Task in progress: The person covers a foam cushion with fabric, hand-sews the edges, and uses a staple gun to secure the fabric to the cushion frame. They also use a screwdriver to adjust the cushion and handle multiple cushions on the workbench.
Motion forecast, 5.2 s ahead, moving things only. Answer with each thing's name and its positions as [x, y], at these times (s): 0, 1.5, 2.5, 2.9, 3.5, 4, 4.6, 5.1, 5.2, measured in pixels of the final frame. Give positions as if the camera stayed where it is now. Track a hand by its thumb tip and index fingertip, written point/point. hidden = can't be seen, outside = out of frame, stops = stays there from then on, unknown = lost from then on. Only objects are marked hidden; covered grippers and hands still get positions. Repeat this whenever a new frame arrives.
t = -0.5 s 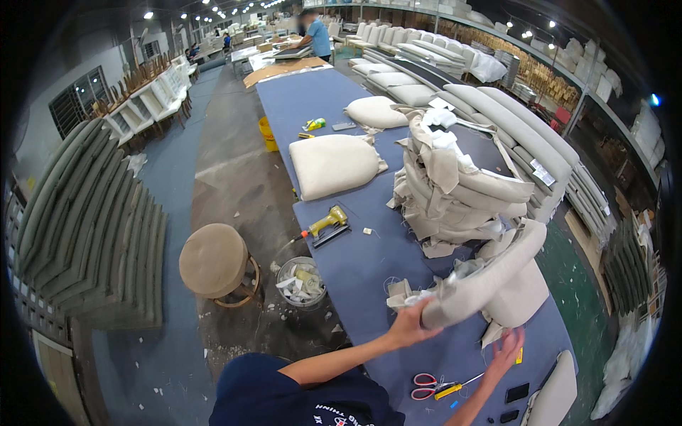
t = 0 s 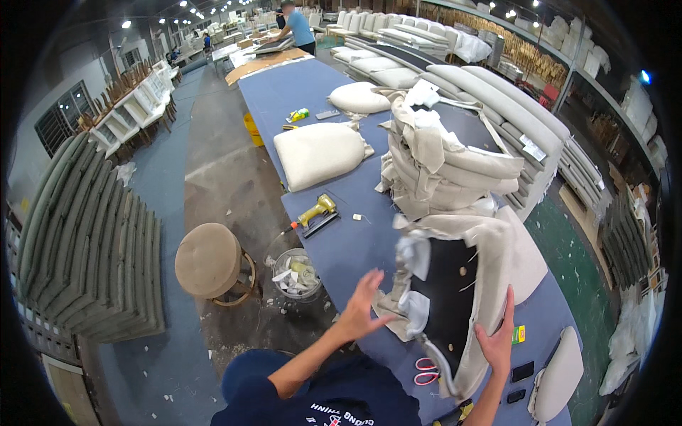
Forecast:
beige fabric-covered cushion with black backing: [462, 296] [498, 303] [496, 293] [481, 272] [465, 251] [468, 251] [465, 256] stops
long yellow-handled screwdriver: [463, 369] [463, 369] [468, 358] [480, 327] [472, 317] [453, 397] [497, 366] [473, 327] [475, 330]
left hand: [394, 315]/[382, 273] [473, 274]/[487, 252] [468, 262]/[492, 246] [464, 233]/[484, 216] [471, 238]/[496, 225] [473, 233]/[495, 222] [479, 240]/[501, 229] [472, 243]/[496, 231] [473, 242]/[500, 227]
right hand: [480, 327]/[509, 288] [457, 346]/[473, 341] [433, 358]/[452, 351] [449, 345]/[460, 341] [456, 349]/[478, 342] [441, 405]/[433, 397] [465, 373]/[465, 368] [455, 365]/[479, 355] [459, 370]/[482, 357]

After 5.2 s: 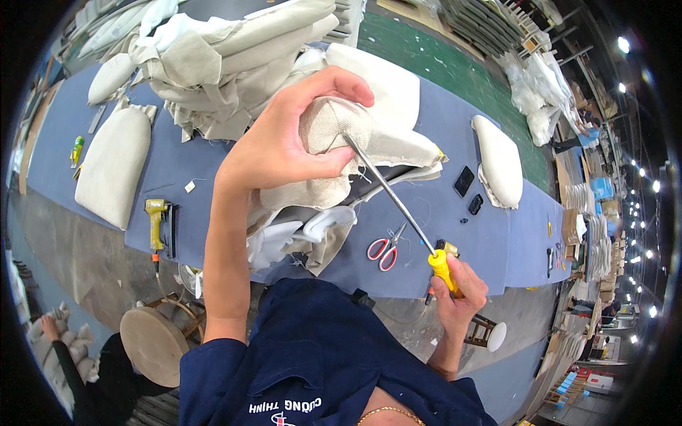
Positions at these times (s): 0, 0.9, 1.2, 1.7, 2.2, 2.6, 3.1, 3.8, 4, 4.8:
beige fabric-covered cushion with black backing: [341, 184] [329, 175] [328, 182] [342, 175] [352, 177] [358, 177] [376, 187] [382, 199] [376, 201] [377, 192]
long yellow-handled screwdriver: [410, 222] [458, 189] [466, 197] [394, 181] [389, 173] [366, 184] [385, 196] [376, 196] [372, 196] [380, 191]
left hand: [337, 150]/[365, 100] [348, 136]/[350, 95] [362, 148]/[353, 100] [352, 137]/[360, 95] [378, 136]/[383, 93] [372, 150]/[382, 104] [373, 167]/[390, 116] [390, 182]/[406, 129] [388, 177]/[403, 125] [392, 148]/[415, 131]
right hand: [430, 277]/[447, 254] [496, 267]/[509, 235] [504, 281]/[520, 246] [396, 224]/[410, 205] [378, 204]/[371, 198] [353, 208]/[357, 213] [386, 216]/[398, 221] [369, 214]/[370, 217] [358, 215]/[352, 222] [372, 221]/[360, 235]

